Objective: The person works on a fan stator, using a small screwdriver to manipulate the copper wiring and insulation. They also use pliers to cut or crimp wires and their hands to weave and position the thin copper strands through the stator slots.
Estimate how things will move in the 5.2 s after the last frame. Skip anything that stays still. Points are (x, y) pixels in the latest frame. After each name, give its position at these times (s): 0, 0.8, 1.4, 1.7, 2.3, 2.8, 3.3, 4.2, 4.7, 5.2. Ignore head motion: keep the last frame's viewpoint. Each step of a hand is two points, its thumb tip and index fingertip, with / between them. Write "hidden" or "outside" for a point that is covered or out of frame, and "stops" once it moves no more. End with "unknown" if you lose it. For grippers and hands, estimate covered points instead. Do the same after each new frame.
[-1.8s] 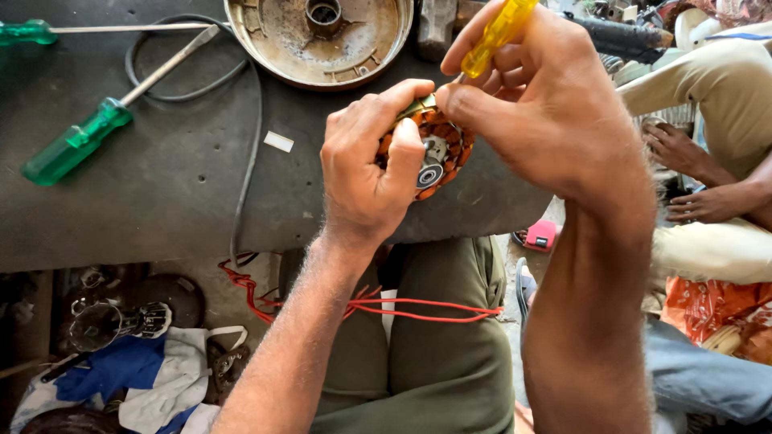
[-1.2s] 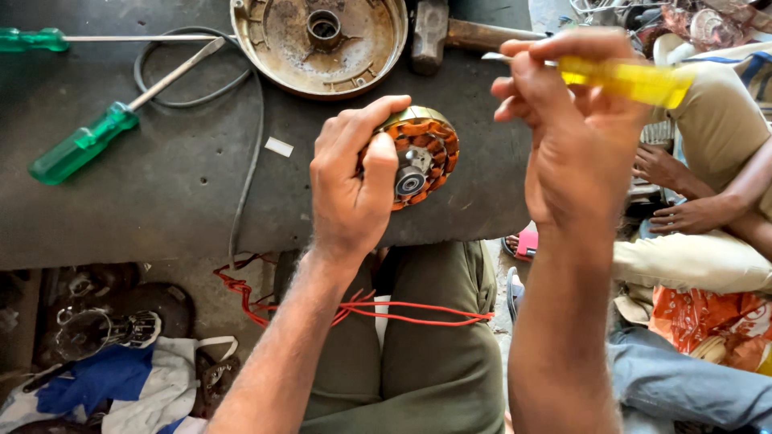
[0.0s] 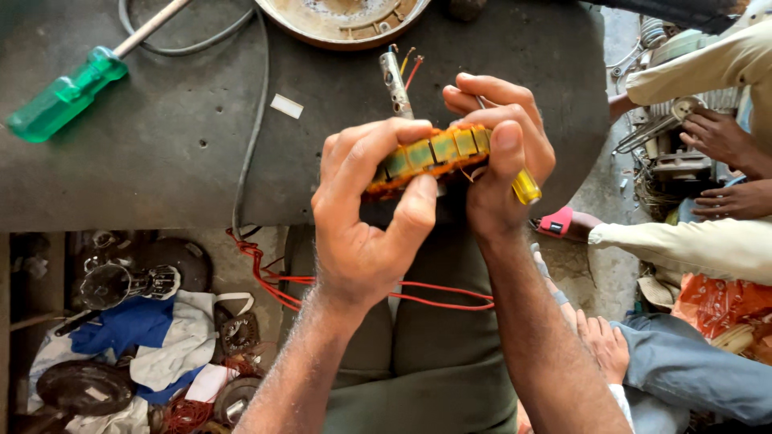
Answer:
copper-wound fan stator: (432, 157) (462, 115) (466, 107) (471, 108) (467, 117) (467, 119) (471, 117) (487, 77) (484, 81) (481, 81)
small yellow screwdriver: (519, 176) (533, 159) (516, 171) (491, 194) (531, 167) (527, 169) (567, 186) (599, 155) (578, 137) (589, 130)
left hand: (420, 178)/(413, 141) (453, 97)/(454, 61) (458, 94)/(455, 64) (454, 96)/(455, 67) (451, 92)/(454, 66) (452, 88)/(457, 68) (447, 96)/(457, 64) (524, 73)/(489, 37) stops
right hand: (516, 129)/(461, 129) (499, 95)/(510, 92) (479, 104)/(491, 98) (469, 132)/(482, 103) (491, 101)/(496, 90) (486, 111)/(505, 88) (532, 125)/(563, 94) (553, 113)/(589, 106) (531, 99)/(559, 101) (538, 93)/(570, 102)

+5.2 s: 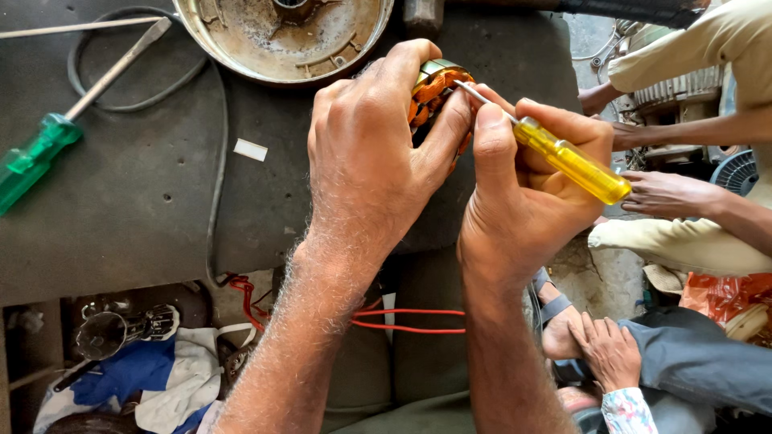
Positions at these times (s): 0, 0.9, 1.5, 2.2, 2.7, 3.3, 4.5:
copper-wound fan stator: (434, 104) (433, 104) (430, 105) (430, 105) (430, 106) (427, 108) (406, 125)
small yellow screwdriver: (550, 147) (557, 127) (562, 122) (551, 137) (572, 104) (575, 100) (527, 166)
left hand: (471, 95)/(434, 59) (466, 93)/(436, 52) (467, 94)/(436, 54) (472, 87)/(437, 54) (471, 88)/(438, 55) (464, 95)/(431, 59) (430, 119)/(405, 62)
right hand: (494, 112)/(528, 118) (505, 103)/(538, 95) (510, 99)/(531, 92) (492, 102)/(532, 100) (499, 79)/(540, 76) (512, 88)/(558, 73) (467, 137)/(511, 135)

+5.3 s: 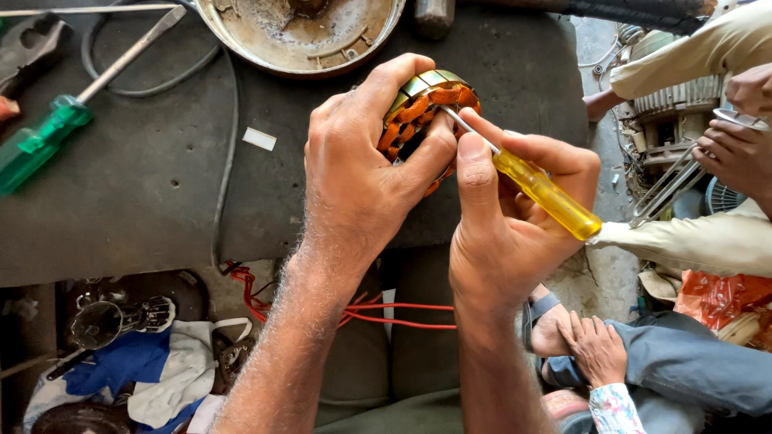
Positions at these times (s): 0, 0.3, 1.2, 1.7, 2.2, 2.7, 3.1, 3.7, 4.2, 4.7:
copper-wound fan stator: (422, 125) (425, 124) (430, 129) (431, 137) (427, 143) (420, 153) (421, 185) (401, 188) stops
small yellow screwdriver: (528, 178) (528, 177) (577, 142) (566, 183) (574, 179) (551, 193) (544, 247) (538, 260) stops
left hand: (448, 119)/(425, 70) (450, 119)/(425, 71) (448, 123)/(428, 72) (450, 116)/(430, 74) (429, 120)/(418, 77) (422, 136)/(405, 93) (450, 215)/(425, 159) (423, 226)/(401, 164) stops
right hand: (473, 139)/(513, 149) (475, 141)/(517, 141) (531, 124)/(562, 106) (530, 158)/(540, 146) (530, 150)/(551, 140) (511, 165)/(528, 144) (497, 220)/(540, 208) (496, 243)/(506, 230) stops

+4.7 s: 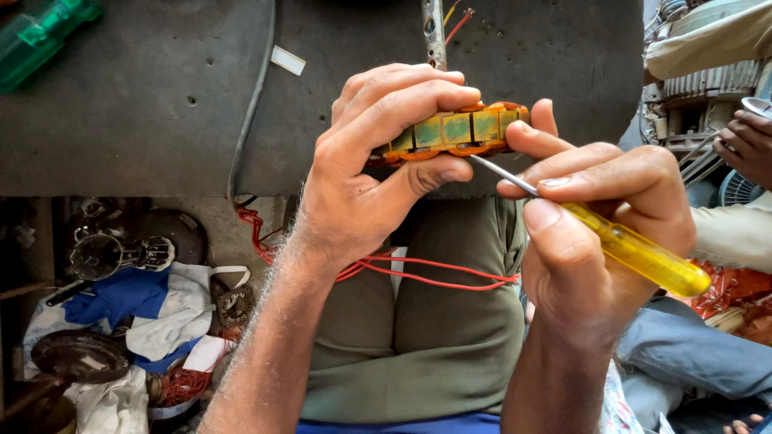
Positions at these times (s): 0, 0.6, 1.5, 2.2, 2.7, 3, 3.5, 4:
copper-wound fan stator: (455, 131) (470, 115) (474, 111) (475, 109) (478, 109) (478, 108) (478, 106) (480, 101)
small yellow screwdriver: (598, 229) (604, 221) (606, 210) (609, 205) (617, 208) (617, 209) (617, 208) (617, 193)
left hand: (474, 178)/(460, 104) (499, 155)/(479, 87) (504, 149)/(482, 82) (510, 147)/(487, 81) (509, 146)/(487, 82) (509, 149)/(487, 81) (509, 148)/(489, 81) (512, 134)/(490, 71)
right hand: (546, 201)/(563, 191) (544, 176)/(579, 182) (554, 173)/(584, 171) (557, 169)/(583, 167) (561, 172)/(587, 171) (561, 172)/(587, 171) (561, 172)/(587, 171) (564, 151)/(594, 153)

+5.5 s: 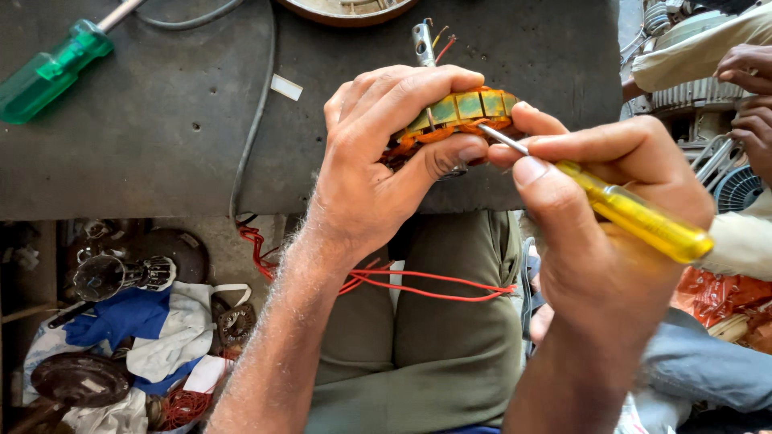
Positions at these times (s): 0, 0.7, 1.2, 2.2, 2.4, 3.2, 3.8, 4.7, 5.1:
copper-wound fan stator: (452, 119) (440, 107) (445, 99) (459, 115) (460, 114) (457, 113) (446, 179) (431, 196) (430, 196)
small yellow screwdriver: (597, 195) (558, 166) (551, 169) (643, 148) (661, 108) (605, 228) (559, 222) (551, 237) (548, 242)
left hand: (480, 149)/(459, 93) (467, 97)/(441, 46) (465, 102)/(442, 48) (481, 147)/(471, 87) (484, 149)/(475, 85) (482, 142)/(466, 83) (464, 214)/(461, 152) (448, 234)/(447, 181) (441, 237)/(448, 186)
right hand: (537, 161)/(553, 150) (516, 124)/(539, 128) (512, 126)/(533, 132) (548, 111)/(542, 122) (559, 58)/(550, 100) (524, 152)/(551, 151) (486, 203)/(515, 150) (467, 236)/(505, 195) (467, 245)/(504, 202)

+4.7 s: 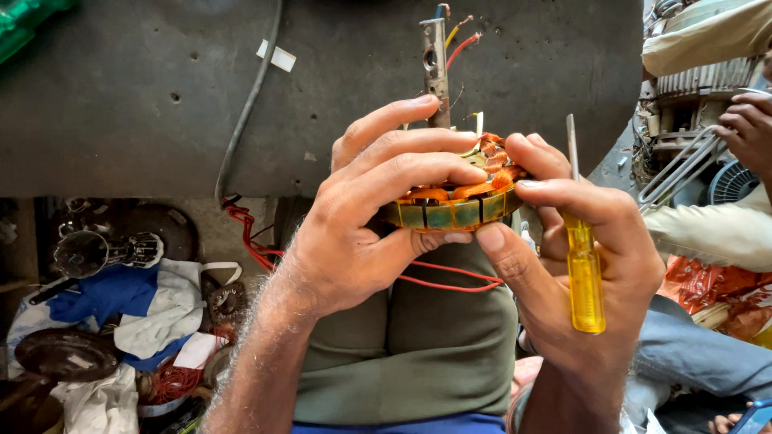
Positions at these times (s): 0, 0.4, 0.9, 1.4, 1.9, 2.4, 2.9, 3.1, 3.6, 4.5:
copper-wound fan stator: (452, 193) (450, 192) (448, 190) (451, 141) (503, 203) outside outside outside outside outside
small yellow screwdriver: (581, 241) (577, 246) (569, 243) (591, 169) (707, 198) outside hidden outside outside outside
left hand: (467, 233)/(472, 177) (459, 236)/(471, 183) (440, 240)/(463, 191) (472, 177)/(457, 112) (475, 173)/(491, 109) outside outside/(525, 432) outside unknown
right hand: (489, 237)/(533, 195) (487, 245)/(530, 202) (479, 245)/(522, 197) (528, 145)/(539, 110) (635, 86)/(592, 69) outside unknown

